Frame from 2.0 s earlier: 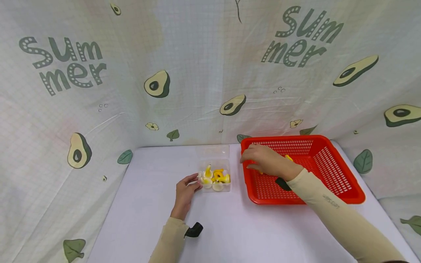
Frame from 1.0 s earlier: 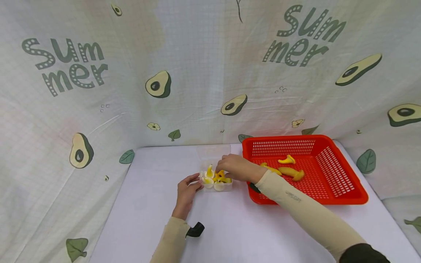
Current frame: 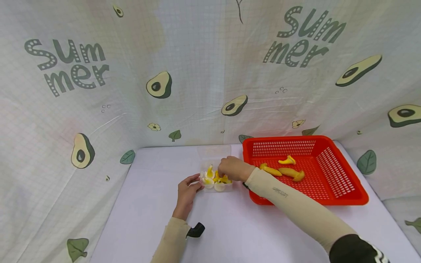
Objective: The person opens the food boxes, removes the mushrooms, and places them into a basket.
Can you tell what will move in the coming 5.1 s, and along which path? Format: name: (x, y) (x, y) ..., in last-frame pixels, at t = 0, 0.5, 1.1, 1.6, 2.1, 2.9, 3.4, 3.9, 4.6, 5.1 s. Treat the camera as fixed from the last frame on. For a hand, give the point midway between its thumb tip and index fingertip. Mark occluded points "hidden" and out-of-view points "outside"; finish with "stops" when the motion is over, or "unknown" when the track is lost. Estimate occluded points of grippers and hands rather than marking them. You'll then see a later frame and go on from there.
small yellow mushroom: (226, 180) (222, 181) (225, 177) (230, 170) (255, 166) (278, 176) (276, 181) (274, 185) (268, 182) (268, 182)
right hand: (225, 181) (221, 184) (221, 177) (228, 170) (254, 166) (275, 175) (271, 181) (270, 185) (265, 177) (252, 173)

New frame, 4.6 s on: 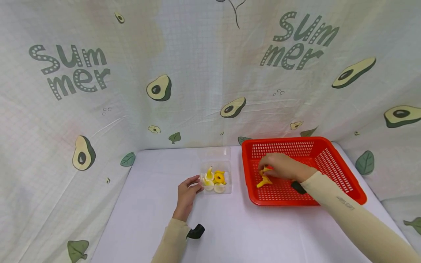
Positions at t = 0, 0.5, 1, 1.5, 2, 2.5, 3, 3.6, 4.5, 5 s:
yellow mushroom with wide white cap: (209, 175) (209, 175) (209, 175) (209, 175) (209, 175) (210, 176) (210, 176) (211, 175) (212, 175) (217, 171)
right hand: (264, 178) (250, 174) (233, 175) (220, 178) (212, 181) (212, 178) (212, 178) (214, 176) (213, 174) (221, 170)

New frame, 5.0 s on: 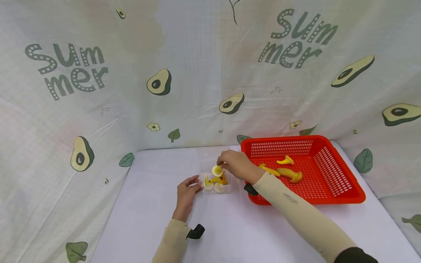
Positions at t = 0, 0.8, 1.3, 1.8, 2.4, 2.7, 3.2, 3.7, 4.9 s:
yellow mushroom with wide white cap: (218, 170) (259, 166) (282, 173) (289, 184) (299, 187) stops
right hand: (220, 169) (264, 163) (284, 169) (290, 178) (289, 178) (282, 175) (251, 167) (225, 172) (210, 180)

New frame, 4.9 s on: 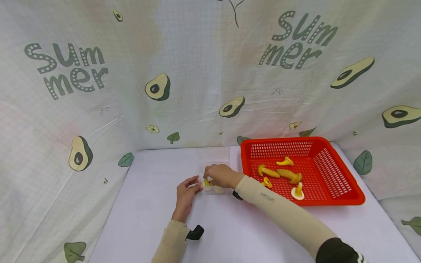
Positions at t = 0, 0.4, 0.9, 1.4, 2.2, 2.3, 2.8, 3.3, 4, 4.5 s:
pale yellow mushroom with white cap: (207, 184) (208, 185) (208, 184) (209, 171) (252, 167) (257, 167) (275, 177) (281, 188) (282, 192) (283, 195)
right hand: (208, 184) (207, 184) (207, 181) (212, 171) (261, 167) (267, 167) (282, 175) (285, 185) (285, 187) (271, 179)

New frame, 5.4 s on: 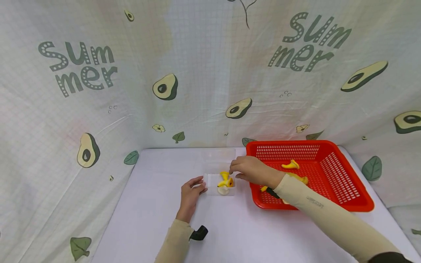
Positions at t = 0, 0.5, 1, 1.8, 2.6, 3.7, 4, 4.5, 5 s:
yellow mushroom with curved stem: (226, 183) (226, 183) (226, 183) (225, 183) (224, 184) (224, 175) (235, 170) (255, 171) (269, 181)
right hand: (234, 179) (229, 182) (228, 185) (225, 185) (226, 188) (233, 179) (243, 175) (264, 177) (278, 186)

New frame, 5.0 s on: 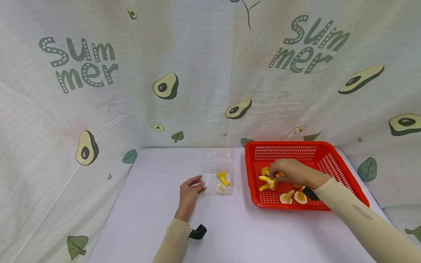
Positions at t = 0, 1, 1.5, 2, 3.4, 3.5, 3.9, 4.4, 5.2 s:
yellow mushroom with curved stem: (268, 180) (269, 195) (264, 195) (264, 195) (264, 195) (264, 195) (264, 195) (264, 195) hidden
right hand: (276, 186) (276, 200) (270, 190) (250, 178) (220, 178) stops

